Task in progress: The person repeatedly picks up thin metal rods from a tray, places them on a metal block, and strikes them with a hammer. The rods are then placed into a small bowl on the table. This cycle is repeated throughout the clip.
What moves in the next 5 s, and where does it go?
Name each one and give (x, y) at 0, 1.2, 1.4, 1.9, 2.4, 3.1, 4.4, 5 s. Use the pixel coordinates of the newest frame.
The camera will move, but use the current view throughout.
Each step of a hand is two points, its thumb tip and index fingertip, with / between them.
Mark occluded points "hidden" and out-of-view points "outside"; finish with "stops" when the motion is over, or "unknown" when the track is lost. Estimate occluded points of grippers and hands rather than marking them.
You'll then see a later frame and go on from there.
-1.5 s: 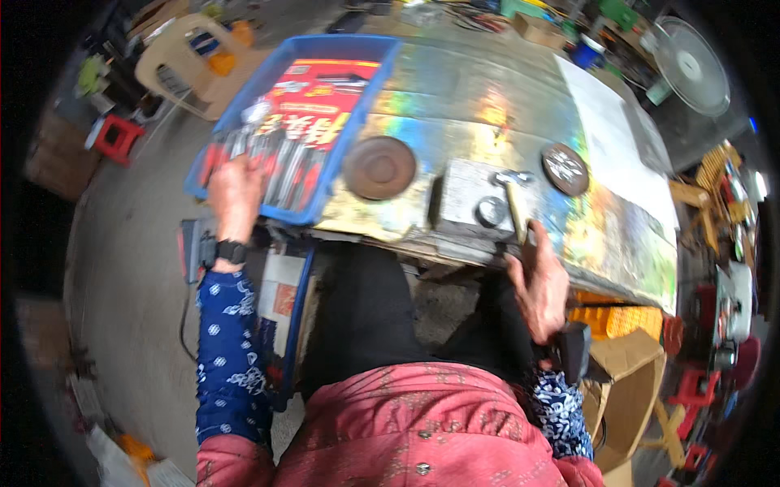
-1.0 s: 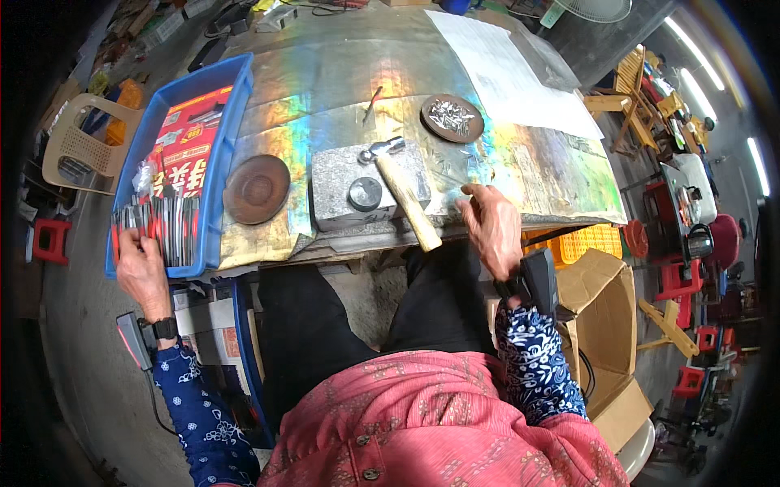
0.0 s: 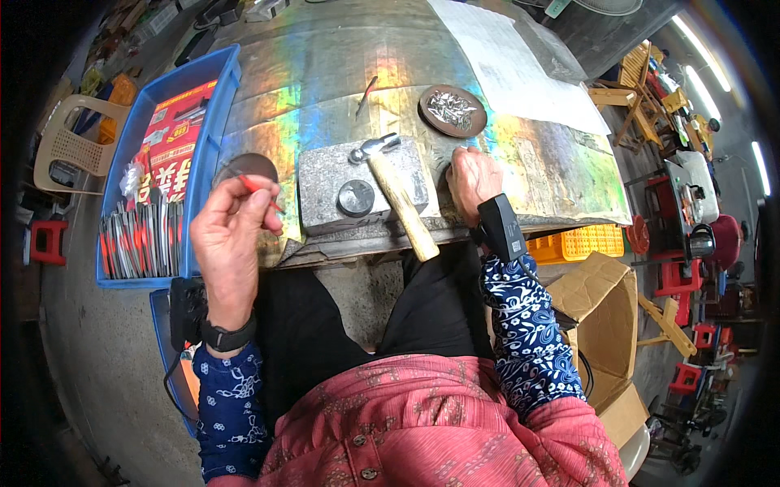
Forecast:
wooden-handled hammer: (395, 192) (395, 192) (395, 192) (395, 192) (395, 192) (395, 192) (393, 189) (442, 160)
red and metal rod: (252, 186) (288, 168) (307, 179) (315, 209) (315, 212) (312, 219) (346, 168) (361, 171)
thin metal pin: hidden (447, 174) (424, 197) (363, 248) (360, 253) hidden hidden hidden
left hand: (264, 191)/(267, 182) (313, 184)/(311, 171) (334, 194)/(335, 181) (326, 219)/(336, 201) (329, 220)/(337, 205) (326, 227)/(332, 213) (349, 180)/(349, 172) (357, 185)/(353, 173)
right hand: (454, 170)/(458, 168) (464, 177)/(462, 166) (439, 201)/(436, 188) (385, 246)/(382, 231) (384, 251)/(384, 239) (367, 247)/(375, 244) (408, 237)/(420, 195) (483, 234)/(496, 203)

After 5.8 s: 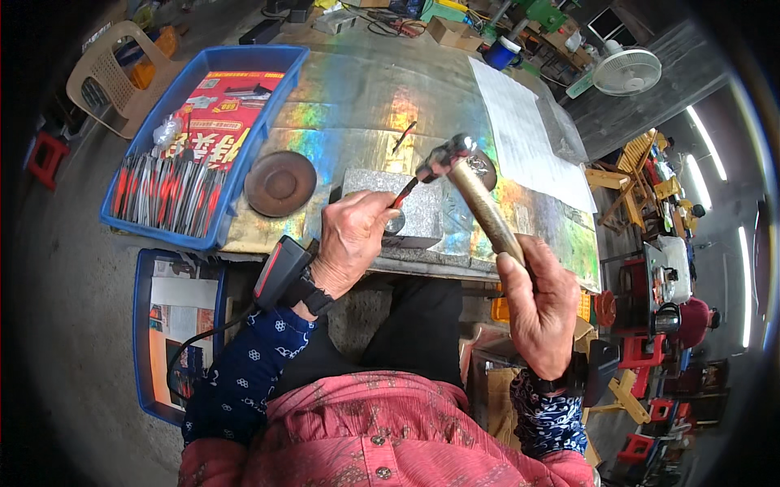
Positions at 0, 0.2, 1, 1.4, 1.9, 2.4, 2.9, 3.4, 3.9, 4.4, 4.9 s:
wooden-handled hammer: (480, 201) (637, 194) (455, 222) (432, 221) (423, 222) (422, 220) (432, 223) (441, 226) stops
red and metal rod: (399, 200) (398, 201) (349, 160) (279, 165) (289, 184) (282, 188) stops
red and metal rod: hidden hidden hidden hidden hidden hidden hidden (183, 164) (284, 179) (348, 186) (344, 191)
left hand: (390, 208)/(392, 198) (391, 210)/(392, 198) (365, 178)/(369, 172) (281, 191)/(278, 172) (284, 190)/(281, 190) (167, 193)/(168, 185) (160, 199)/(155, 195) (188, 179)/(187, 165) (294, 192)/(295, 180) (355, 202)/(355, 191) (356, 206)/(357, 196)
right hand: (505, 261)/(508, 245) (603, 290)/(589, 252) (466, 252)/(476, 239) (444, 253)/(458, 229) (439, 257)/(452, 230) (440, 261)/(453, 231) (445, 254)/(459, 236) (467, 230)/(468, 223) (462, 225)/(466, 222) (469, 234)/(474, 230) (438, 254)/(439, 245)

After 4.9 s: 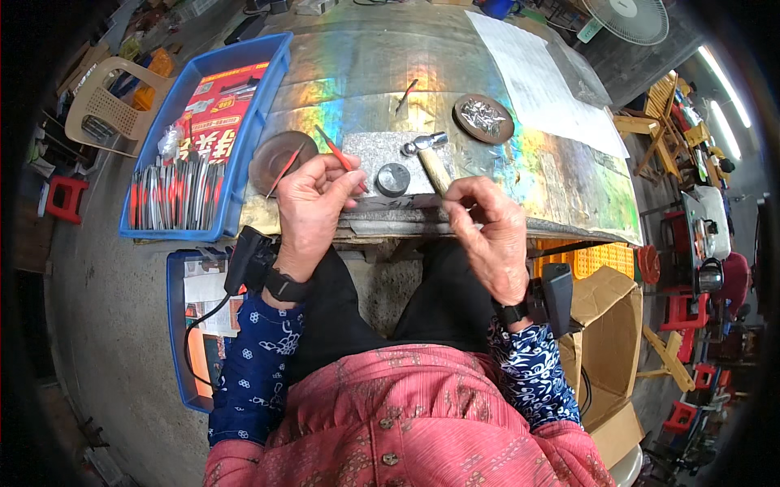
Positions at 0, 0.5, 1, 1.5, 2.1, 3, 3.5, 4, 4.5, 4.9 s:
wooden-handled hammer: (436, 172) (436, 172) (436, 172) (436, 172) (436, 172) (439, 175) (487, 147) (536, 116) (527, 114) (474, 145)
red and metal rod: (341, 158) (355, 182) (358, 184) (357, 190) (347, 163) (367, 142) (396, 157) stops
thin metal pin: (433, 201) (393, 228) (395, 231) (399, 232) hidden hidden hidden hidden hidden hidden
left hand: (356, 171)/(357, 162) (363, 193)/(372, 181) (374, 200)/(378, 183) (371, 202)/(378, 189) (364, 175)/(368, 164) (380, 160)/(382, 152) (391, 169)/(392, 158) stops
right hand: (451, 210)/(450, 200) (414, 230)/(418, 213) (415, 229)/(422, 221) (413, 234)/(421, 229) (419, 216)/(428, 208) (450, 222)/(459, 184) (501, 200)/(510, 176) (552, 211)/(556, 164) (554, 203)/(555, 163) (508, 200)/(505, 173)

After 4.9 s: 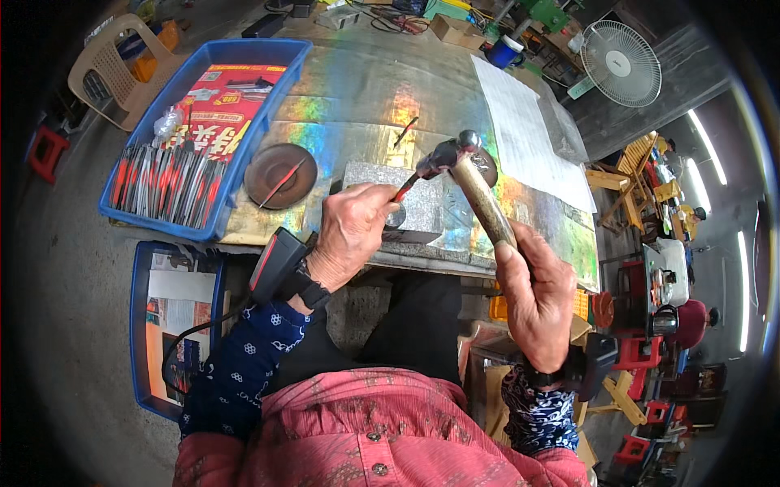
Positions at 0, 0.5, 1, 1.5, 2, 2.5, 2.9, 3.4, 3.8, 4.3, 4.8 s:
wooden-handled hammer: (479, 198) (465, 216) (433, 214) (426, 213) (422, 212) (423, 211) (438, 223) stops
red and metal rod: (401, 192) (368, 164) (291, 168) (293, 174) (282, 185) stops
red and metal rod: hidden hidden hidden hidden hidden hidden hidden hidden hidden (238, 168) (352, 188)
left hand: (392, 204)/(393, 192) (379, 181)/(383, 172) (305, 182)/(306, 172) (278, 188)/(279, 186) (202, 178)/(202, 167) (170, 192)/(166, 190) (163, 193)/(158, 188) (166, 190)/(155, 187) (167, 190)/(155, 188) (250, 183)/(253, 172) (358, 199)/(358, 190)
right hand: (499, 250)/(499, 225) (476, 250)/(484, 232) (442, 248)/(455, 222) (429, 252)/(447, 222) (432, 254)/(451, 220) (431, 255)/(448, 222) (456, 238)/(464, 228) (466, 219)/(467, 213) (463, 214)/(464, 215) (472, 221)/(481, 219) (464, 240)/(464, 234)

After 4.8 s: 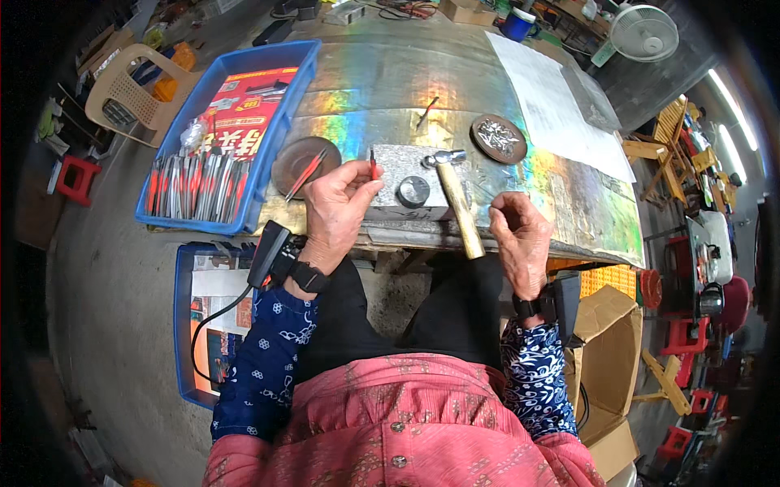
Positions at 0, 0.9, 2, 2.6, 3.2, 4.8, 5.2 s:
wooden-handled hammer: (457, 200) (457, 200) (457, 200) (452, 188) (454, 187) (505, 159) (483, 164)
red and metal rod: (374, 170) (373, 188) (375, 201) (380, 157) (390, 159) (426, 177) (426, 174)
thin metal pin: (483, 205) (412, 234) hidden hidden hidden hidden hidden
left hand: (381, 181)/(380, 172) (389, 199)/(394, 192) (393, 209)/(395, 201) (396, 169)/(395, 161) (403, 173)/(402, 164) (417, 184)/(414, 170) (417, 182)/(413, 169)
right hand: (494, 214)/(495, 208) (432, 239)/(433, 227) (424, 237)/(430, 234) (459, 232)/(471, 207) (456, 237)/(472, 202) (528, 225)/(530, 199) (508, 216)/(512, 198)

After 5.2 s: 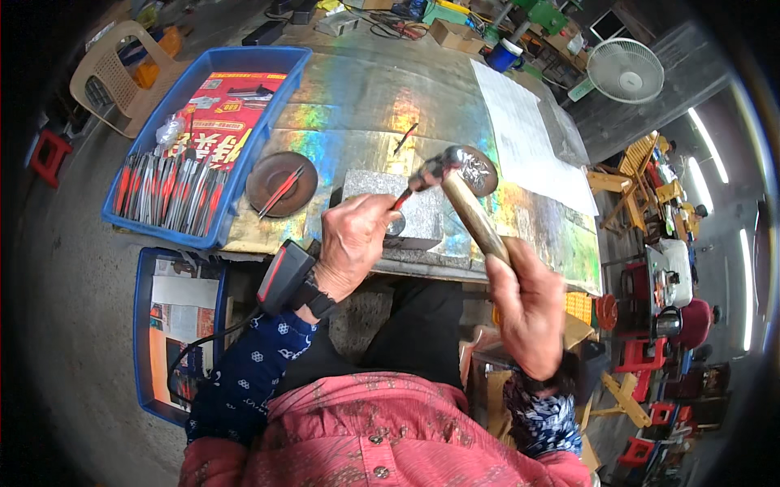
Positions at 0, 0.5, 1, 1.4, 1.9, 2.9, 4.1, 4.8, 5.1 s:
wooden-handled hammer: (469, 209) (474, 219) (438, 224) (425, 220) (425, 219) (425, 231) stops
red and metal rod: (400, 201) (391, 189) (309, 187) (283, 190) (279, 188) (304, 190) stops
red and metal rod: hidden hidden hidden hidden hidden hidden (301, 195) (349, 194) (356, 198)
left hand: (394, 212)/(392, 199) (388, 205)/(387, 196) (322, 197)/(325, 186) (274, 203)/(275, 192) (275, 199)/(278, 192) (173, 195)/(166, 190) (311, 206)/(312, 195) (354, 212)/(355, 201) (354, 216)/(358, 202)
right hand: (485, 258)/(490, 241) (487, 263)/(491, 248) (451, 258)/(461, 236) (430, 260)/(446, 232) (431, 264)/(448, 233) (444, 253)/(455, 240) (452, 222)/(458, 219) (466, 230)/(470, 225) (462, 238)/(464, 229)

